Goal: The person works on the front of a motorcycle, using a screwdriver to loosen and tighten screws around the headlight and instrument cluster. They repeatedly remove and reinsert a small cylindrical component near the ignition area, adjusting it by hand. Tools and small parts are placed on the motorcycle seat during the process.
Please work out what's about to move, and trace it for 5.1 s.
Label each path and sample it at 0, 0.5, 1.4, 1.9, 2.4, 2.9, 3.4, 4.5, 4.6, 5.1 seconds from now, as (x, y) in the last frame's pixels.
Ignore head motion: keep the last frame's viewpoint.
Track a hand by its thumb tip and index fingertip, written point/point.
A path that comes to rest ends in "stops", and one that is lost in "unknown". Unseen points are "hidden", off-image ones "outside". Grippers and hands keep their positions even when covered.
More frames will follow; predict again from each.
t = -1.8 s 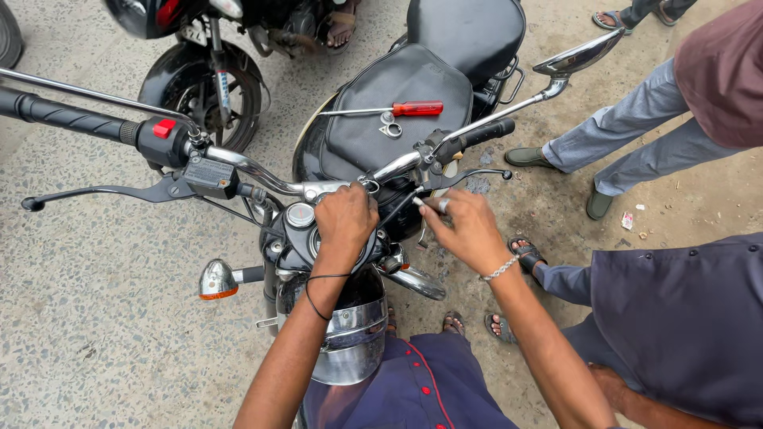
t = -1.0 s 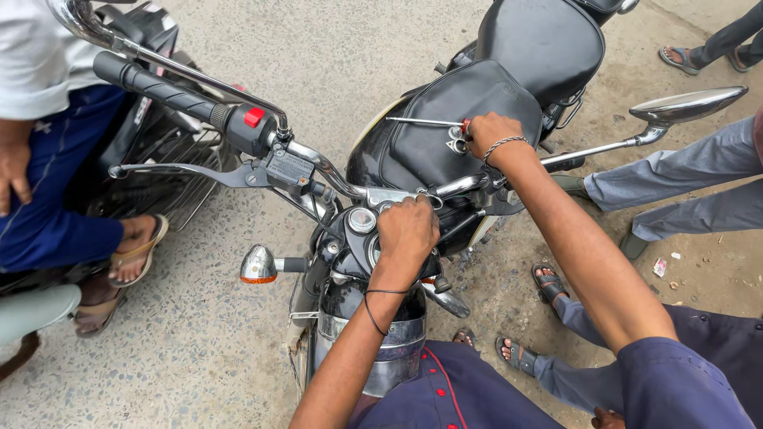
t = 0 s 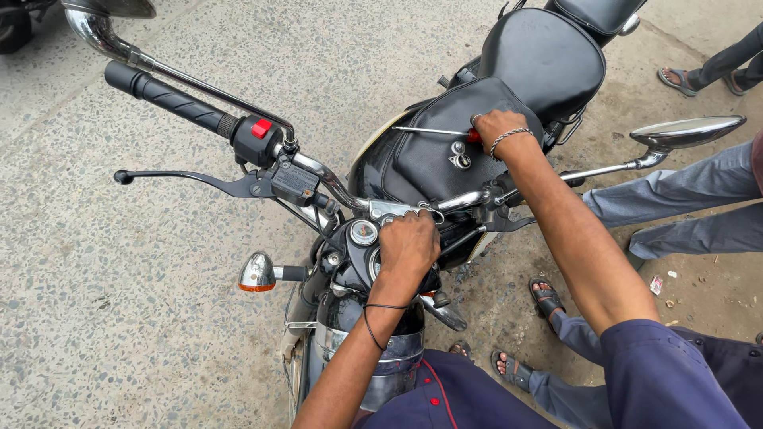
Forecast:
red-handled screwdriver: (455, 133) (397, 231) (393, 397) outside outside outside outside outside outside outside
left hand: (432, 229)/(421, 223) (352, 229)/(386, 205) (360, 416)/(345, 410) outside outside outside outside outside outside outside
right hand: (489, 142)/(477, 125) (445, 269)/(441, 238) (435, 428)/(409, 397) outside outside outside outside outside outside outside

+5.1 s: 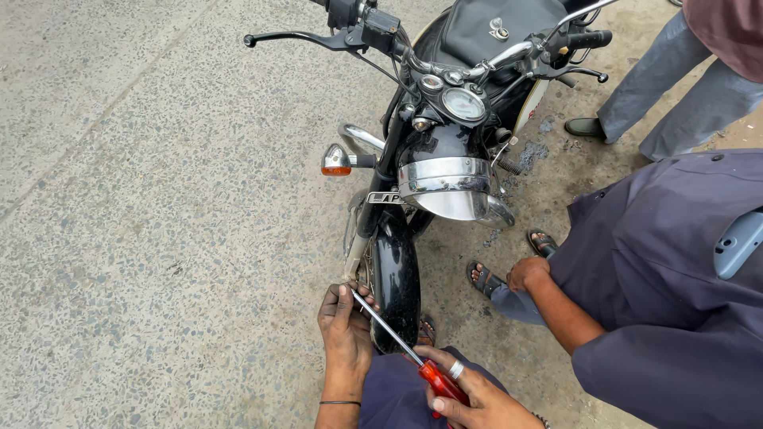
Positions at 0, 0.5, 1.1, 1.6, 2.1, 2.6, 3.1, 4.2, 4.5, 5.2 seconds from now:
red-handled screwdriver: (411, 354) (402, 267) (447, 186) (437, 194) (434, 187) (436, 192) (441, 183) (432, 179) (432, 191) (437, 187)
left hand: (344, 284)/(354, 289) (395, 204)/(399, 194) (451, 136)/(448, 121) (442, 144)/(439, 130) (440, 140)/(439, 130) (440, 139)/(442, 132) (442, 132)/(445, 126) (438, 149)/(440, 157) (437, 149)/(439, 158) (438, 142)/(441, 151)
right hand: (430, 403)/(417, 353) (394, 301)/(409, 267) (440, 213)/(453, 186) (431, 219)/(444, 195) (443, 204)/(424, 196) (426, 204)/(429, 205) (440, 204)/(428, 194) (434, 203)/(413, 196) (429, 207)/(419, 205) (434, 211)/(419, 205)

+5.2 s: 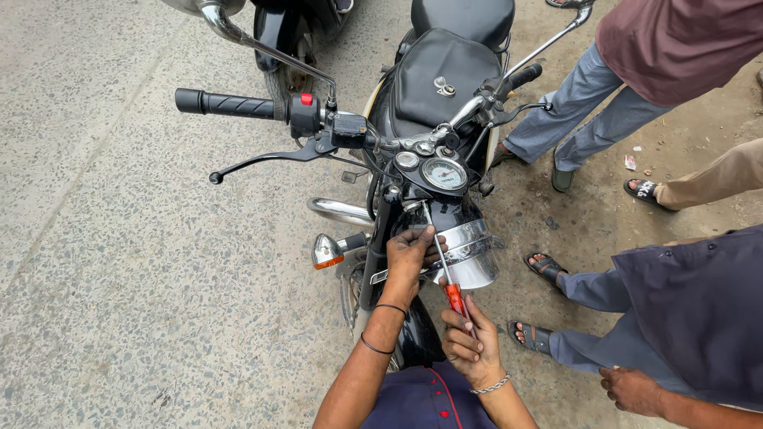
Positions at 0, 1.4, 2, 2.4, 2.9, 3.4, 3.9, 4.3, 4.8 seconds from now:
red-handled screwdriver: (447, 273) (442, 278) (429, 277) (434, 281) (439, 280) (440, 285) (434, 286) (441, 283) (447, 280)
left hand: (431, 226)/(435, 231) (421, 219)/(430, 219) (416, 217)/(422, 222) (420, 217)/(423, 219) (434, 241)/(433, 251) (438, 246)/(441, 253) (434, 240)/(442, 250) (416, 221)/(412, 207) (417, 213)/(413, 201)
right hand: (454, 302)/(433, 295) (453, 296)/(430, 292) (442, 296)/(418, 288) (448, 301)/(425, 293) (441, 302)/(424, 296) (462, 305)/(429, 305) (446, 302)/(434, 309) (439, 305)/(443, 301) (447, 300)/(457, 299)

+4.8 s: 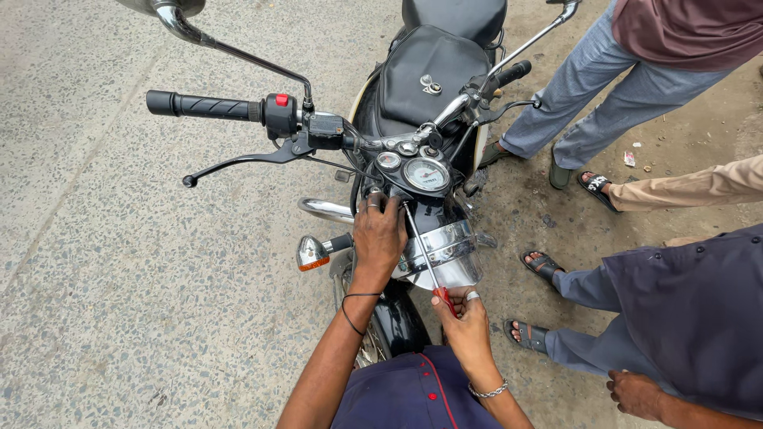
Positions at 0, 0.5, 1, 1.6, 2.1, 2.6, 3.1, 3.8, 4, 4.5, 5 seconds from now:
red-handled screwdriver: (434, 278) (449, 284) (437, 307) (410, 323) (503, 264) (541, 292) (530, 294) (467, 313) (439, 321) (466, 321) (479, 309)
small chrome pilot lamp rim: (392, 206) (393, 224) (367, 252) (335, 256) (409, 108) (424, 91) (425, 99) stops
small round pilot lamp lens: hidden hidden (385, 214) (385, 214) (385, 214) (385, 214) (385, 214) (385, 214) (385, 214) (391, 222) (391, 229)
left hand: (402, 210)/(397, 199) (402, 228)/(395, 212) (375, 248)/(373, 244) (343, 253)/(345, 250) (410, 98)/(411, 103) (423, 87)/(413, 91) (417, 87)/(410, 90) (384, 205)/(394, 208) (392, 251)/(405, 257) (397, 221)/(392, 235) (392, 224)/(393, 245)
right hand: (433, 298)/(444, 296) (455, 312)/(469, 300) (450, 333)/(461, 319) (430, 346)/(427, 340) (522, 284)/(507, 282) (556, 310)/(540, 307) (544, 310)/(529, 308) (483, 336)/(465, 326) (455, 341)/(436, 336) (469, 350)/(454, 336) (474, 317)/(467, 329)

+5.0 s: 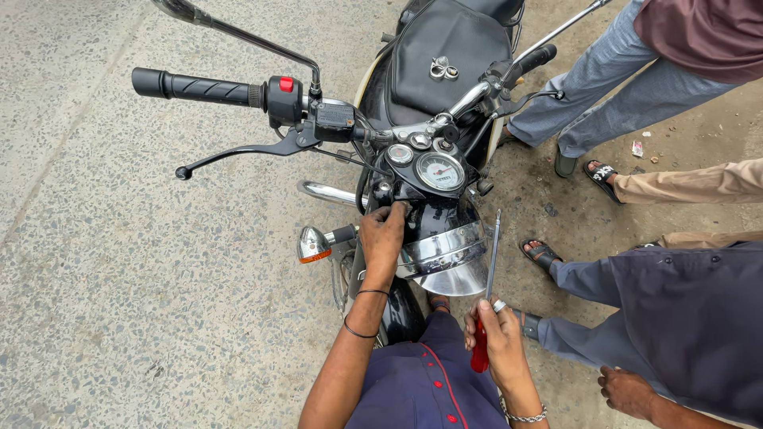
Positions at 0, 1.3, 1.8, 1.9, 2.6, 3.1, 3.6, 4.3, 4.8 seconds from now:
red-handled screwdriver: (488, 294) (476, 275) (468, 258) (462, 247) (403, 202) (395, 209) (403, 206) (394, 209) (397, 203)
small round pilot lamp lens: (402, 207) (399, 206) (394, 211) (393, 209) stops
left hand: (399, 201)/(399, 223) (403, 210)/(393, 209) (406, 210)/(395, 211) (405, 216)/(388, 208) (391, 210)/(390, 200) (391, 206)/(395, 198) (384, 206)/(390, 200) stops
right hand: (482, 303)/(474, 314) (470, 281)/(459, 290) (458, 259)/(448, 271) (450, 248)/(441, 262) (399, 216)/(401, 199) (398, 220)/(402, 199) (392, 220)/(396, 205) (392, 219)/(396, 204) (395, 213)/(400, 208)

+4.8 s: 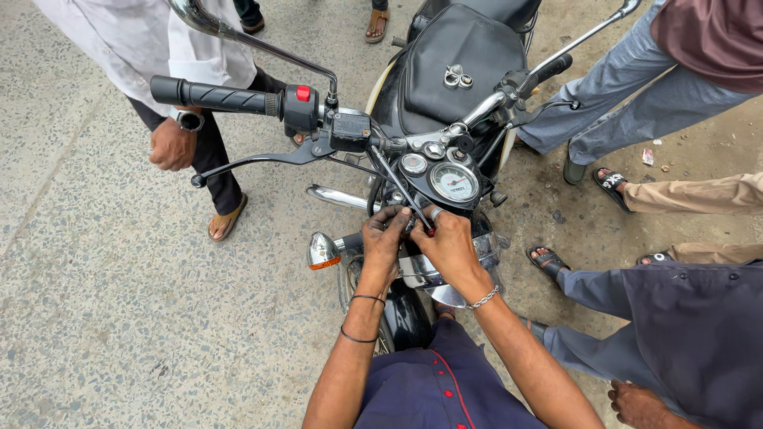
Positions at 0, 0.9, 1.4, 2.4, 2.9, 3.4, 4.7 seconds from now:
red-handled screwdriver: (418, 213) (436, 212) (438, 211) (444, 218) (443, 225) (438, 226) (434, 209)
left hand: (405, 212)/(407, 210) (407, 216)/(409, 215) (413, 230)/(416, 214) (415, 227)/(419, 210) (414, 228)/(421, 207) (411, 229)/(428, 211) (409, 235)/(416, 208)
right hand: (417, 224)/(421, 219) (429, 221)/(429, 213) (432, 219)/(431, 214) (435, 223)/(439, 221) (420, 229)/(438, 225) (424, 233)/(438, 221) (416, 225)/(437, 215)

